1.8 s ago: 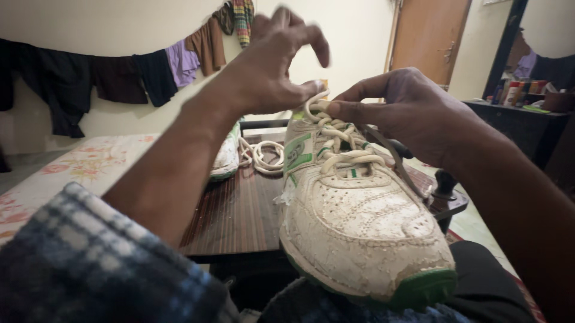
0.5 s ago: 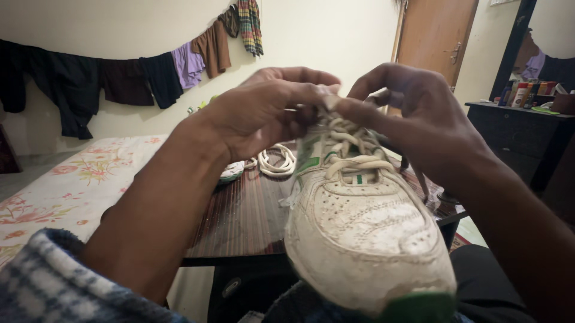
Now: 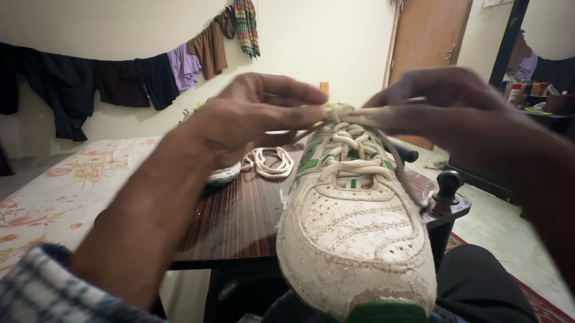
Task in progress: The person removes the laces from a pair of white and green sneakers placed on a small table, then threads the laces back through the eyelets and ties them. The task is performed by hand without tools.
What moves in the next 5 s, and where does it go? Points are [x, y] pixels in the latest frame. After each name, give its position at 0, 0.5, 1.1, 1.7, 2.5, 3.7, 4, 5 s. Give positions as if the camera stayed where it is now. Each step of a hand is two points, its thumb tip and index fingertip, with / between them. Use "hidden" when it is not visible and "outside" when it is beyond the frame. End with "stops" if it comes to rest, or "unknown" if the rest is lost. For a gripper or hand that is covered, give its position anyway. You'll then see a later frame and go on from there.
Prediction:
white and green sneaker: [355, 211] [355, 208] [359, 210] [363, 212] [353, 214] [366, 219] stops
off-white shoelace: [349, 136] [350, 134] [356, 144] [368, 135] [359, 139] [348, 138] stops
left hand: [316, 114]/[320, 104] [343, 91]/[353, 83] [312, 145]/[303, 145] [339, 148]/[320, 156] [307, 142]/[305, 160] [317, 134]/[308, 159] [293, 144]/[309, 148] [307, 153]/[313, 144]
right hand: [381, 118]/[393, 131] [388, 125]/[387, 142] [440, 152]/[406, 133] [494, 104]/[468, 131] [445, 183]/[422, 174] [373, 167]/[368, 153] [373, 169]/[366, 157] [370, 169]/[363, 161]

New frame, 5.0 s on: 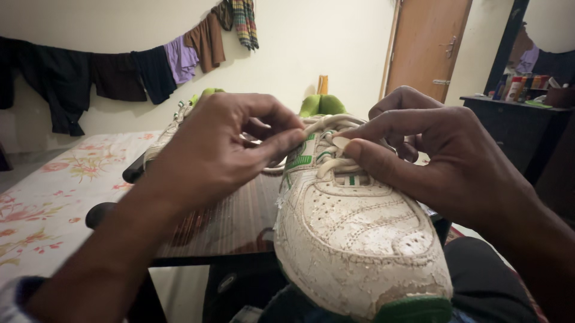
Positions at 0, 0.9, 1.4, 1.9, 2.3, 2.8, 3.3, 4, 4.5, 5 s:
white and green sneaker: [357, 212] [354, 208] [354, 209] [356, 206] [362, 207] [358, 203] [358, 205] [394, 178] [379, 140] [356, 133]
off-white shoelace: [332, 132] [331, 125] [323, 132] [335, 126] [339, 127] [339, 124] [341, 131] [363, 124] [365, 110] [356, 109]
left hand: [295, 147]/[301, 138] [308, 144]/[302, 138] [283, 162]/[289, 163] [303, 124]/[314, 114] [283, 119]/[288, 120] [266, 107]/[272, 109] [284, 137]/[285, 132] [341, 252]/[345, 172] [370, 184]/[354, 150] [363, 175]/[336, 172]
right hand: [359, 162]/[352, 154] [360, 157]/[353, 157] [361, 161]/[352, 158] [336, 115]/[343, 86] [344, 113]/[328, 121] [369, 117]/[349, 121] [395, 141]/[391, 137] [461, 266]/[407, 116] [433, 177]/[413, 135] [386, 177]/[391, 136]

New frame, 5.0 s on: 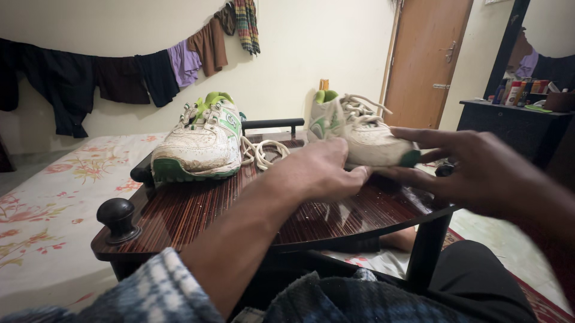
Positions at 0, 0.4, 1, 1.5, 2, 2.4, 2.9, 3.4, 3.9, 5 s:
white and green sneaker: [199, 144] [199, 144] [213, 145] [218, 174] [222, 182] [230, 179] [222, 185] [222, 185] [231, 177] [248, 152]
off-white shoelace: [264, 153] [264, 153] [263, 152] [296, 179] [296, 183] [315, 187] [315, 187] [315, 187] [334, 198] [373, 197]
left hand: [368, 176]/[342, 173] [215, 82]/[209, 74] [235, 168]/[207, 118] [241, 219]/[190, 141] [219, 246]/[195, 130] [256, 228]/[205, 133] [206, 175]/[184, 100] [165, 112]/[155, 103] [243, 223]/[206, 144] [242, 179]/[223, 129]
right hand: [392, 178]/[397, 137] [376, 141]/[377, 104] [268, 164]/[261, 160] [323, 213]/[311, 204] [336, 216]/[317, 186] [341, 198]/[329, 167] [351, 194]/[341, 160] [373, 161]/[380, 164] [284, 192]/[273, 163] [349, 88]/[339, 95]

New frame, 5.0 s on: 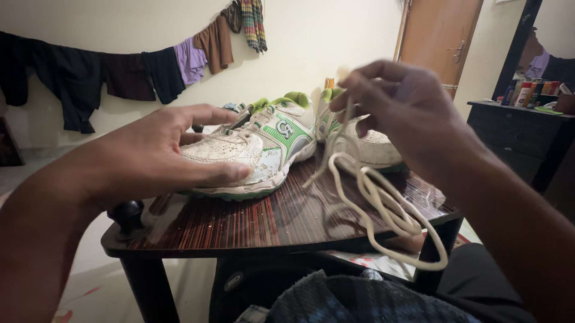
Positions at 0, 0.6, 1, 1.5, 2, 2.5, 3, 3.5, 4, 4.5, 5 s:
white and green sneaker: [252, 151] [254, 149] [257, 149] [260, 161] [267, 165] [266, 163] [269, 163] [271, 167] [276, 166] stops
off-white shoelace: [377, 197] [372, 224] [357, 208] [356, 203] [356, 206] [358, 203] [359, 202] [353, 202] [359, 198] stops
left hand: [246, 178]/[227, 128] [256, 162]/[210, 119] [258, 175]/[215, 139] [281, 154]/[242, 111] [290, 163]/[262, 143] [288, 164]/[264, 144] [298, 164]/[268, 139] [269, 132]/[275, 145] [274, 143]/[275, 140] [287, 139]/[271, 157] [290, 134]/[270, 147]
right hand: [355, 88]/[344, 95] [317, 105]/[319, 55] [308, 52]/[313, 10] [302, 137]/[288, 131] [305, 143]/[302, 142] [301, 146]/[299, 147] [294, 142]/[297, 148] [311, 142]/[310, 140] [321, 151]/[304, 141] [305, 146]/[301, 129] [304, 144]/[304, 132]

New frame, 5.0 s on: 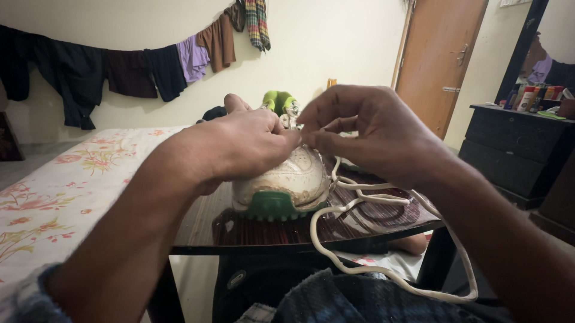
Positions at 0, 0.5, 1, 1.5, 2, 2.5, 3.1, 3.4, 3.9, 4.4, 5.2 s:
white and green sneaker: [350, 163] [350, 163] [350, 163] [350, 163] [350, 163] [350, 163] [350, 163] [409, 153] [292, 99] [281, 99] [242, 99]
white and green sneaker: [282, 167] [277, 163] [265, 167] [272, 161] [272, 149] [302, 130] [303, 140] [308, 143] [311, 144] [310, 144] [328, 131]
off-white shoelace: [371, 102] [371, 102] [371, 102] [371, 102] [371, 102] hidden hidden hidden [293, 96] [288, 97] [269, 97]
off-white shoelace: [367, 201] [364, 201] [364, 201] [368, 197] [344, 264] [337, 215] [349, 207] [350, 208] [348, 208] [345, 202] [328, 217]
left hand: [294, 133]/[272, 146] [285, 144]/[281, 149] [275, 144]/[269, 140] [274, 135]/[273, 125] [239, 167]/[239, 159] [280, 168]/[271, 156] [253, 180]/[251, 168] [250, 182]/[250, 171] [266, 173]/[267, 165] [280, 168]/[275, 162] [302, 161]/[304, 148]
right hand: [308, 143]/[308, 131] [308, 144]/[307, 138] [300, 160]/[281, 117] [316, 169]/[307, 113] [259, 185]/[288, 151] [308, 181]/[305, 163] [427, 135]/[424, 128] [408, 169]/[413, 135] [369, 132]/[350, 116] [364, 68]/[355, 54] [311, 179]/[307, 162]

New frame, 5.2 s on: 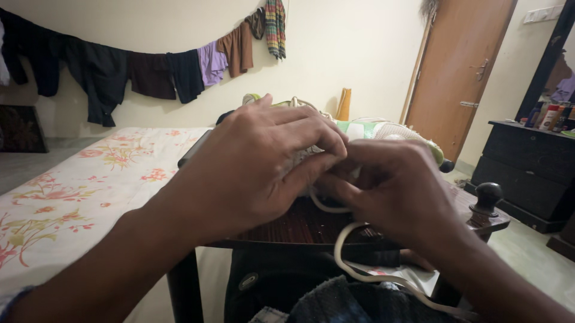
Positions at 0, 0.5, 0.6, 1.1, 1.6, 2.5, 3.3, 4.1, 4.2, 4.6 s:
white and green sneaker: [359, 139] [344, 153] [346, 154] [345, 155] [341, 158] [342, 157] [313, 148] [315, 145] stops
off-white shoelace: [350, 224] [362, 207] [363, 207] [365, 208] [370, 208] [371, 210] [371, 220] [358, 231] stops
left hand: [332, 167]/[334, 155] [330, 167]/[325, 147] [326, 164]/[320, 145] [330, 172]/[328, 150] [340, 135]/[335, 122] [315, 180]/[333, 148] [306, 144]/[309, 134] [301, 155]/[306, 135] stops
right hand: [332, 186]/[329, 169] [367, 130]/[361, 140] [365, 124]/[356, 129] [413, 103]/[395, 106] [351, 173]/[345, 133] [372, 130]/[358, 125] [331, 157]/[330, 151] [322, 160]/[321, 150] [320, 159]/[318, 151] [323, 164]/[316, 152]

